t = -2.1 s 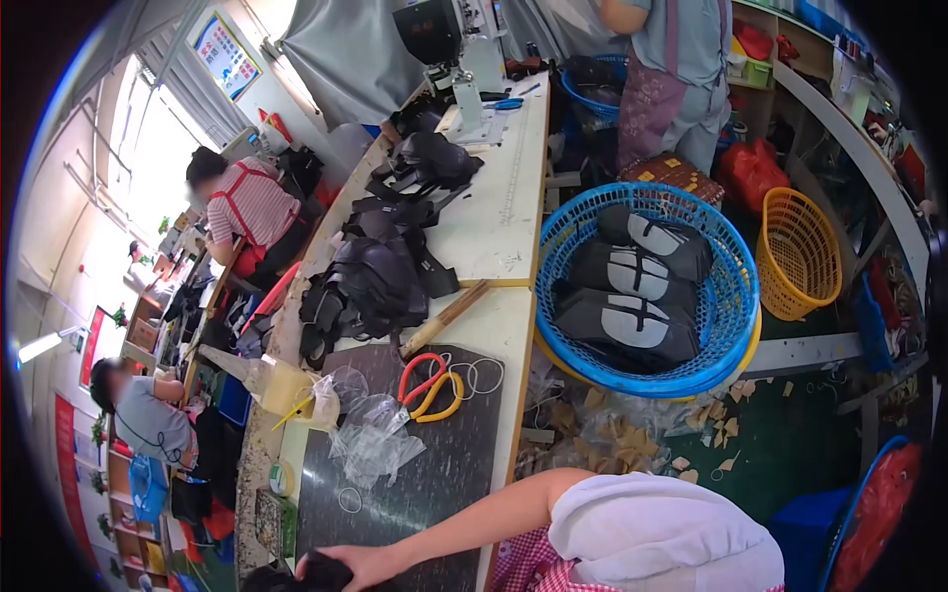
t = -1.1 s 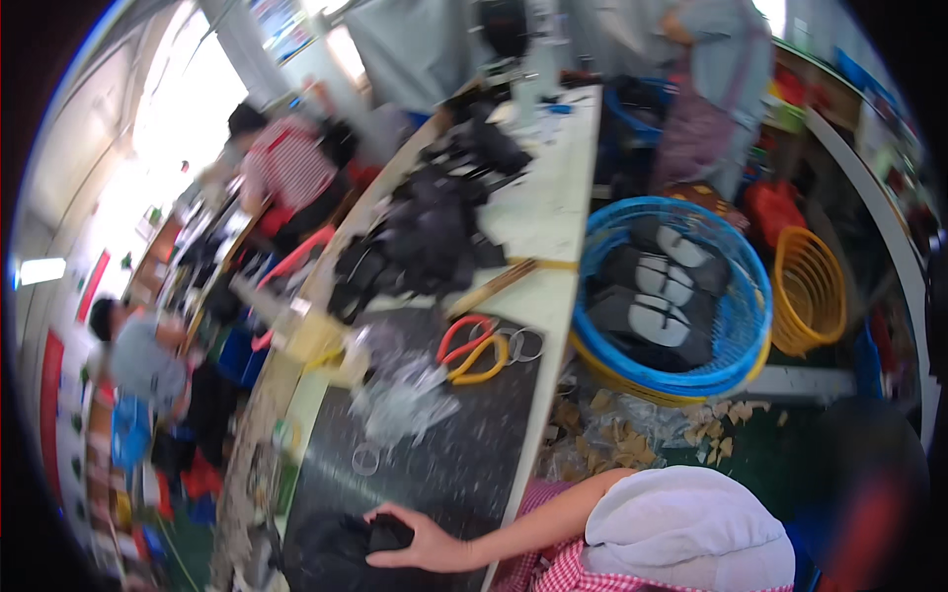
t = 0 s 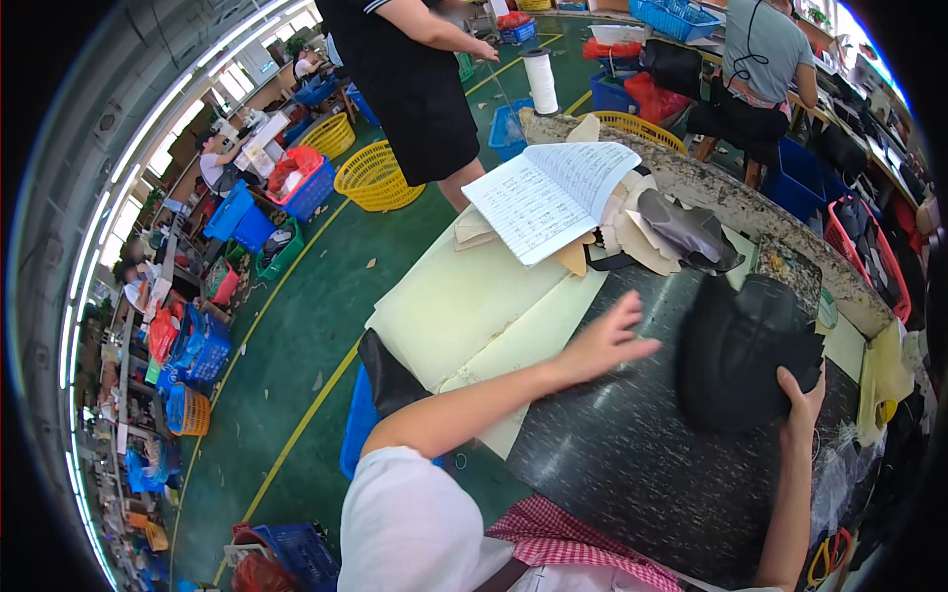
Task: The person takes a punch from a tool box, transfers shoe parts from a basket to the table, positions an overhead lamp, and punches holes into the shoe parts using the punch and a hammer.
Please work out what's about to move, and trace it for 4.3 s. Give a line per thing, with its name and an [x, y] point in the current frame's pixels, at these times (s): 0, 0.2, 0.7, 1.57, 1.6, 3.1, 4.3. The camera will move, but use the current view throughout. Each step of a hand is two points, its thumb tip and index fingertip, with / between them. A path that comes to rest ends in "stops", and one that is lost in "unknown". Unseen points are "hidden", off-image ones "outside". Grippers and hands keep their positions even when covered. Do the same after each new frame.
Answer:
small stack of black shoe parts: [744, 355] [715, 365] [715, 257] [686, 229] stops
white cutting board: [526, 355] [526, 355] [526, 355] [526, 355] [526, 355] [528, 310] [505, 307]
left hand: [646, 345]/[637, 296] [690, 361]/[681, 299] [695, 235]/[654, 186] [438, 311]/[411, 272] [434, 310]/[406, 272] [470, 304]/[448, 302] [503, 380]/[495, 391]
right hand: [778, 372]/[800, 343] [753, 396]/[788, 354] [750, 252]/[774, 228] [569, 309]/[552, 279] [539, 303]/[521, 282] [551, 199]/[546, 183] [558, 204]/[551, 192]

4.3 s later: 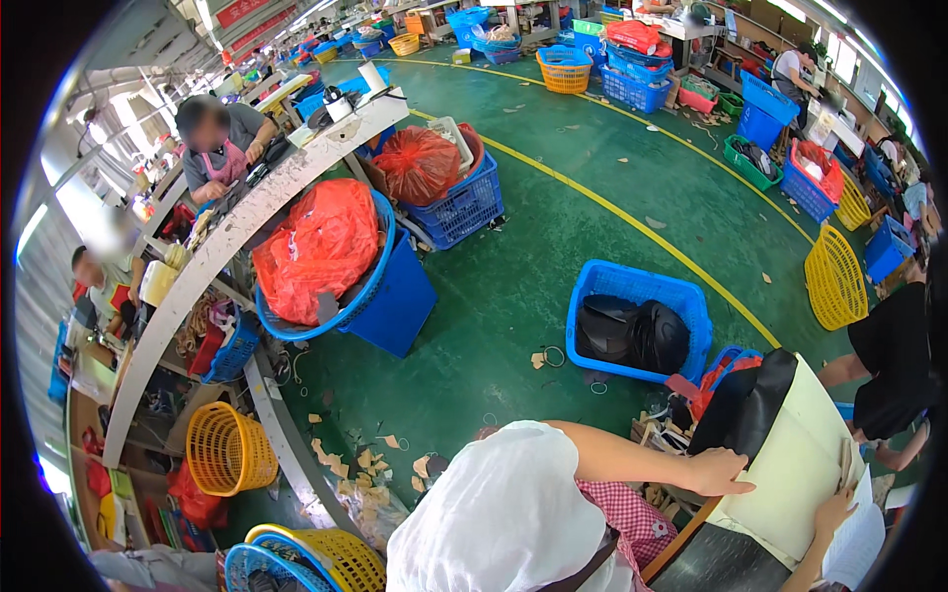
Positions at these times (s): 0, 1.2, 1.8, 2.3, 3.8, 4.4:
white cutting board: [785, 481] [797, 482] [751, 534] outside [728, 575] [728, 575]
left hand: [746, 492]/[727, 477] [733, 509]/[745, 483] [740, 509]/[754, 506] [708, 542]/[718, 540] [556, 395]/[592, 403] [599, 364]/[602, 368]
right hand: [825, 507]/[833, 499] [811, 446]/[824, 440] [828, 509]/[825, 503] outside [530, 401]/[531, 382] [627, 379]/[630, 377]

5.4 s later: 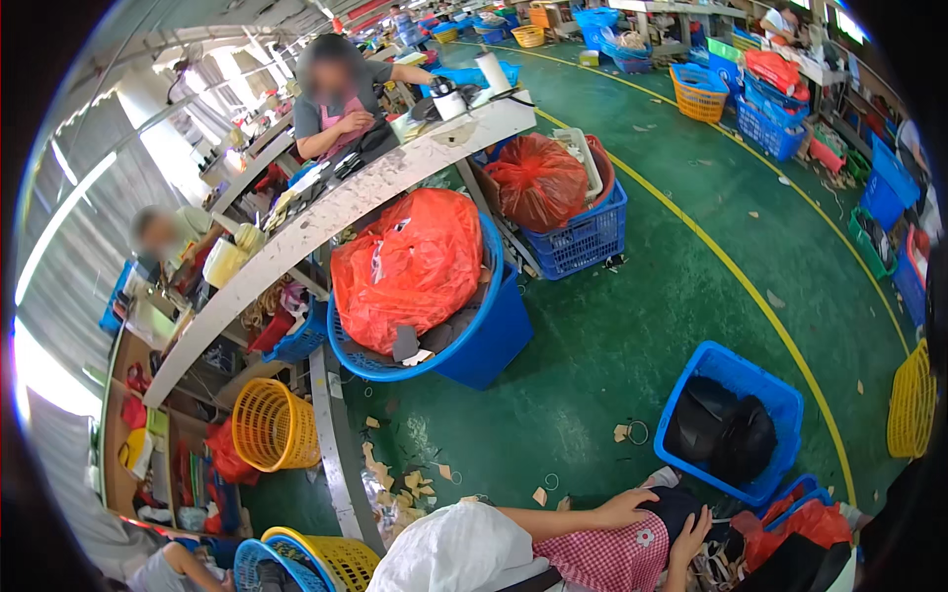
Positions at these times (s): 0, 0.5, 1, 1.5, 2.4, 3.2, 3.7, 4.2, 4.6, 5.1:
left hand: [643, 516]/[654, 498] [573, 430]/[579, 417] [355, 187]/[368, 181] [331, 174]/[339, 175] outside unknown
right hand: [692, 514]/[704, 506] [689, 519]/[704, 509] [738, 529]/[742, 524] [739, 561]/[747, 549] unknown

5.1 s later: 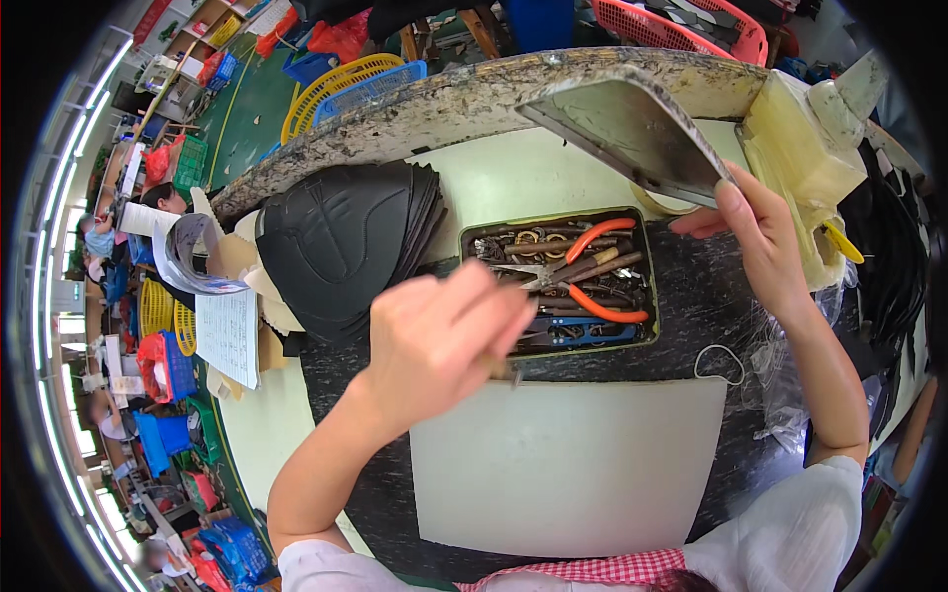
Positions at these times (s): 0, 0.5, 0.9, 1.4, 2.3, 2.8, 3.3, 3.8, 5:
green tin tool box: [560, 284] [560, 284] [560, 284] [560, 284] [560, 284] [572, 299] [546, 231] [544, 144] [810, 338]
stained metal tool box lid: [630, 136] [626, 157] [632, 168] [626, 171] [547, 293] [540, 316] [529, 228] [560, 133] [822, 319]
brown metal punch: [501, 369] [558, 306] [600, 262] [603, 253] [429, 354] [437, 332] [438, 347] [447, 289] [391, 455]
dark metal punch: hidden hidden hidden hidden [421, 330] [437, 327] [453, 324] [461, 278] [447, 279]
left hand: [521, 320]/[508, 300] [559, 290]/[573, 267] [577, 254]/[582, 247] [574, 253]/[572, 241] [447, 320]/[442, 302] [435, 336]/[431, 322] [447, 345]/[449, 323] [443, 293]/[441, 282] [379, 454]/[380, 441]
right hand: [713, 190]/[683, 168] [703, 206]/[672, 182] [693, 213]/[662, 192] [690, 214]/[656, 192] [637, 315]/[624, 252] [629, 349]/[602, 280] [579, 271]/[537, 229] [481, 218]/[451, 171] [823, 439]/[841, 414]

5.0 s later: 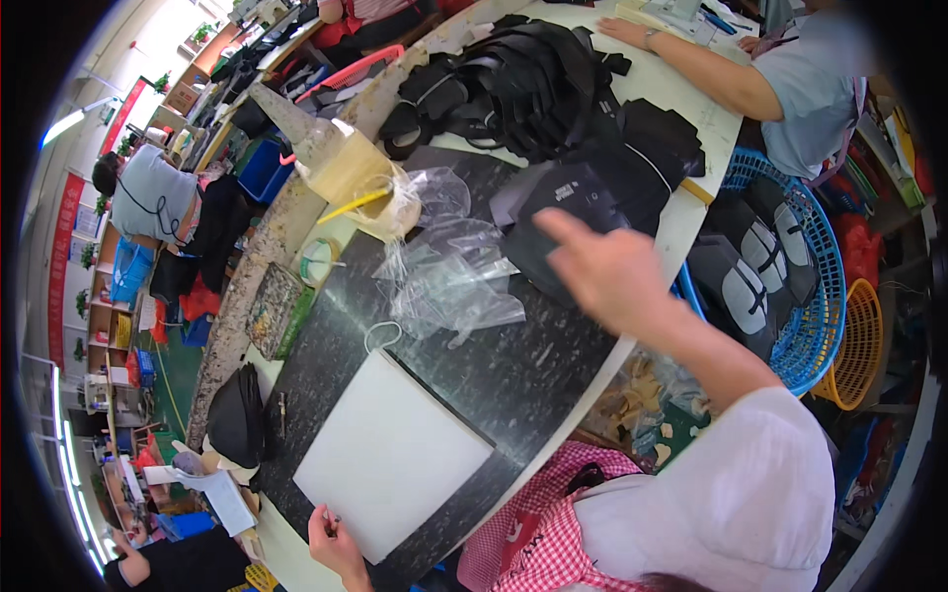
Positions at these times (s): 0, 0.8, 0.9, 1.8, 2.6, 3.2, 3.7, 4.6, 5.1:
brown metal punch: [329, 524] hidden hidden [449, 591] [451, 584] hidden hidden hidden hidden
large stack of black shoe parts: hidden hidden outside [439, 578] [441, 572] [442, 569] [441, 574] outside outside
left hand: [322, 527]/[315, 518] outside outside outside/[455, 586] [443, 586]/[455, 578] [439, 567]/[443, 560] [434, 564]/[433, 556] [440, 573]/[437, 564] [357, 554]/[352, 541]
right hand: [534, 275]/[516, 244] [419, 521]/[412, 527] [421, 549]/[416, 556] [420, 560]/[415, 538] [428, 557]/[430, 539] [429, 554]/[429, 542] [442, 560]/[439, 552] outside outside

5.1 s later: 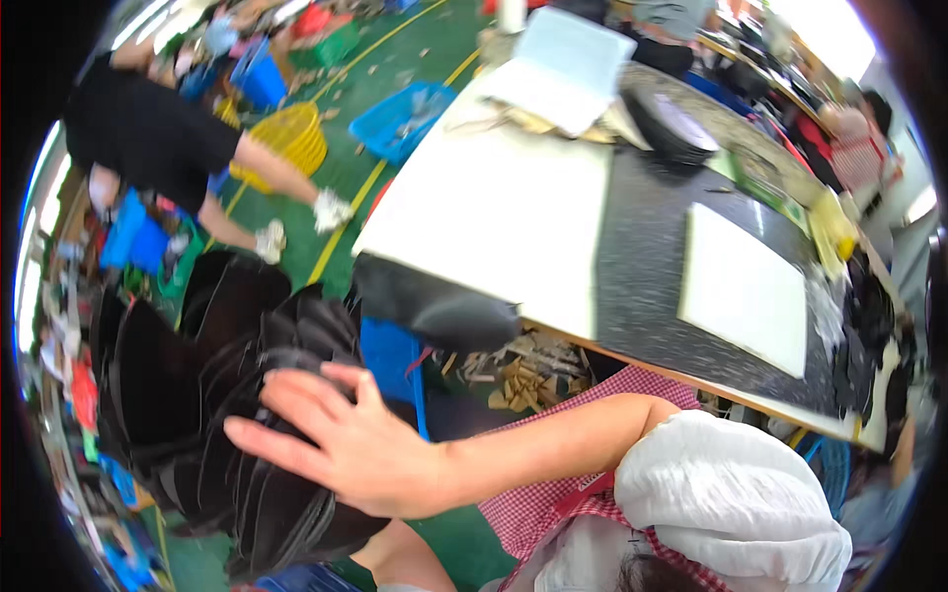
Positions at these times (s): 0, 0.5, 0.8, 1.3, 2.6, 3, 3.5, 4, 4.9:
small stack of black shoe parts: [670, 126] [670, 126] [670, 126] [670, 126] [664, 139] [643, 180] [674, 151] [656, 128] [666, 130]
large stack of black shoe parts: [237, 407] [741, 170] [766, 205] [782, 201] [783, 201] [783, 201] [783, 201] [777, 207] [801, 224]
single black shoe part: hidden hidden hidden hidden hidden hidden hidden [794, 260] [746, 323]
left hand: [545, 295]/[559, 285] [727, 199]/[733, 196] [743, 165]/[747, 163] [619, 143]/[614, 154] [673, 129]/[643, 136] [583, 186]/[582, 185] [615, 145]/[613, 142] [614, 132]/[589, 139] [639, 215]/[640, 196]
right hand: [329, 459]/[243, 417] [768, 237]/[816, 171] [780, 221]/[802, 193] [794, 236]/[794, 213] [691, 181]/[685, 131] [716, 148]/[712, 141] [781, 124]/[776, 116] [774, 314]/[791, 264] [729, 382]/[760, 329]

